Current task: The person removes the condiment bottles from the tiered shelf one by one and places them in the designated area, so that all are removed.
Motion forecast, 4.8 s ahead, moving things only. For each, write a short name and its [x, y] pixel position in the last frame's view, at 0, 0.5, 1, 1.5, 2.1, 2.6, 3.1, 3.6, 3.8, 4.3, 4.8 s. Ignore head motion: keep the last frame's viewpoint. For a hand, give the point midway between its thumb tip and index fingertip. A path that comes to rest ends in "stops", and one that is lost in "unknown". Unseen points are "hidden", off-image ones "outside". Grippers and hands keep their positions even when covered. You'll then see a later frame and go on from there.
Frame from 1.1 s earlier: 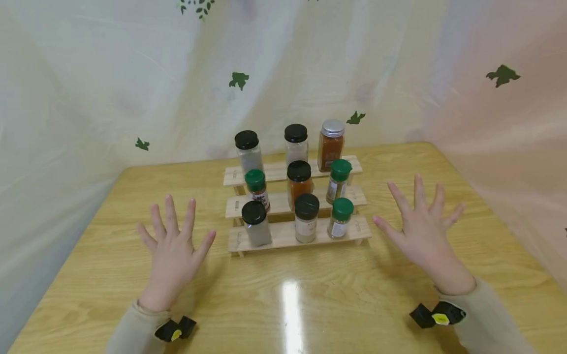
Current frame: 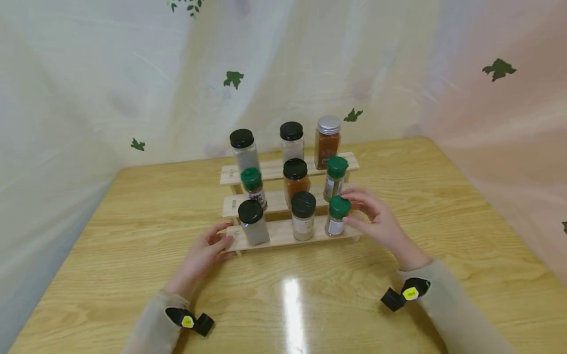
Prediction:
small green-capped spice bottle: [337, 216] [338, 216] [338, 216] [337, 216] [356, 206] [378, 191] [387, 180] [377, 175] [374, 175] stops
right hand: [343, 209] [341, 210] [341, 211] [340, 211] [360, 197] [382, 185] [390, 174] [380, 169] [376, 168] stops

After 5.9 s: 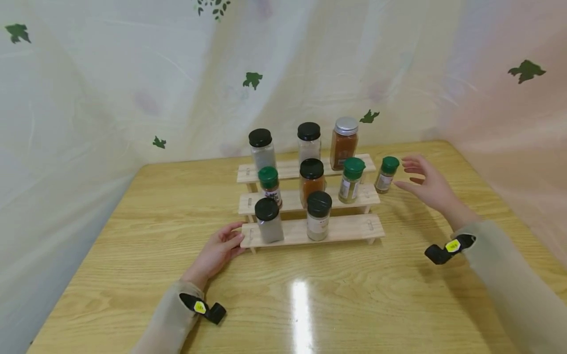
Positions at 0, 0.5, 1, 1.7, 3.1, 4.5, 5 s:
right hand: [398, 169] [398, 183] [384, 194] [350, 204] [323, 212] stops

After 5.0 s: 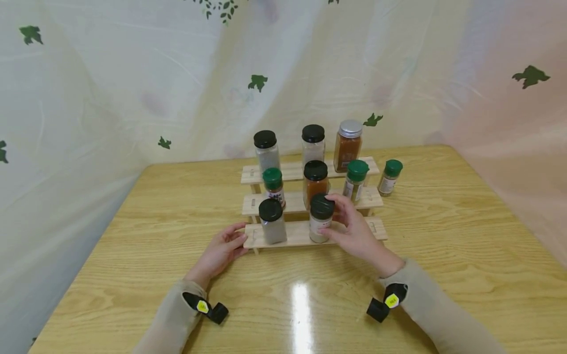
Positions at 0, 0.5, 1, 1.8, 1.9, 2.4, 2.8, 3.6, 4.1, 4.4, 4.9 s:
black-capped labeled bottle of beige spice: [321, 218] [322, 216] [339, 213] [371, 213] [375, 214] [389, 214] [401, 210] [415, 207] [423, 199] [427, 191] [424, 180]
right hand: [325, 214] [326, 211] [344, 209] [376, 210] [380, 210] [393, 210] [408, 206] [420, 199] [431, 189] [433, 183] [430, 173]

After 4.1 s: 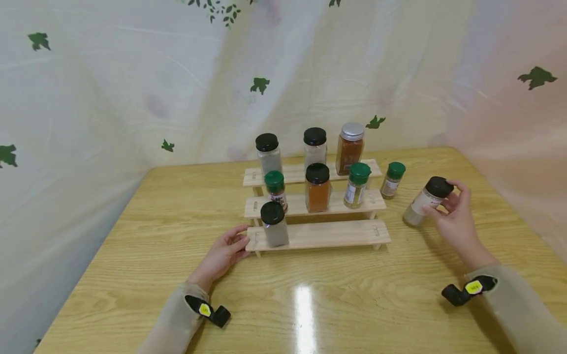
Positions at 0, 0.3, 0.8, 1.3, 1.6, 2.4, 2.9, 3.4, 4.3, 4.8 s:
black-capped labeled bottle of beige spice: [427, 202] [431, 194] [427, 183] [422, 182] stops
right hand: [435, 192] [437, 185] [434, 175] [428, 173] [426, 172] [426, 172] [427, 170] [435, 165] [411, 169] [377, 181]

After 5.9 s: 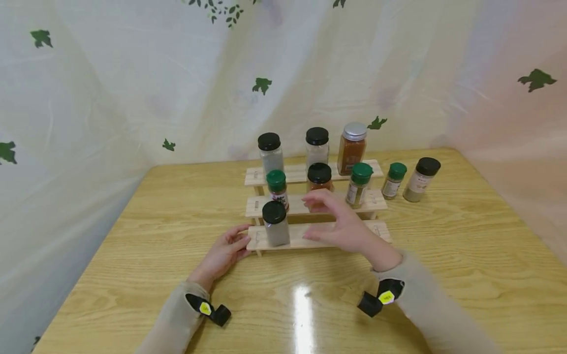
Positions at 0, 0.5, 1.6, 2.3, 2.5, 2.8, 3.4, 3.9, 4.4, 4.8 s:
black-lidded glass jar of gray spice: [276, 223] [276, 223] [276, 223] [276, 224] [276, 225] [275, 225] [275, 226] [278, 225] [283, 224] [292, 225]
right hand: [304, 216] [291, 223] [278, 226] [279, 223] [279, 224] [278, 224] [279, 224] [281, 224] [288, 222] [297, 223]

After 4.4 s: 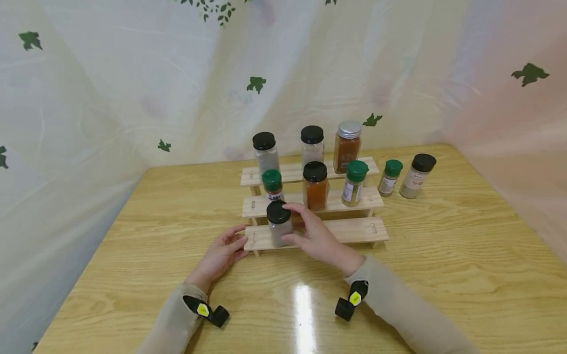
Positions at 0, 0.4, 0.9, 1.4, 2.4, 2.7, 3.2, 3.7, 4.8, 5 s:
black-lidded glass jar of gray spice: [280, 223] [289, 224] [304, 225] [319, 229] [377, 221] [394, 217] [414, 213] [430, 205] [442, 189] [443, 187]
right hand: [284, 221] [293, 222] [308, 224] [325, 228] [386, 218] [402, 215] [424, 211] [437, 199] [447, 183] [448, 180]

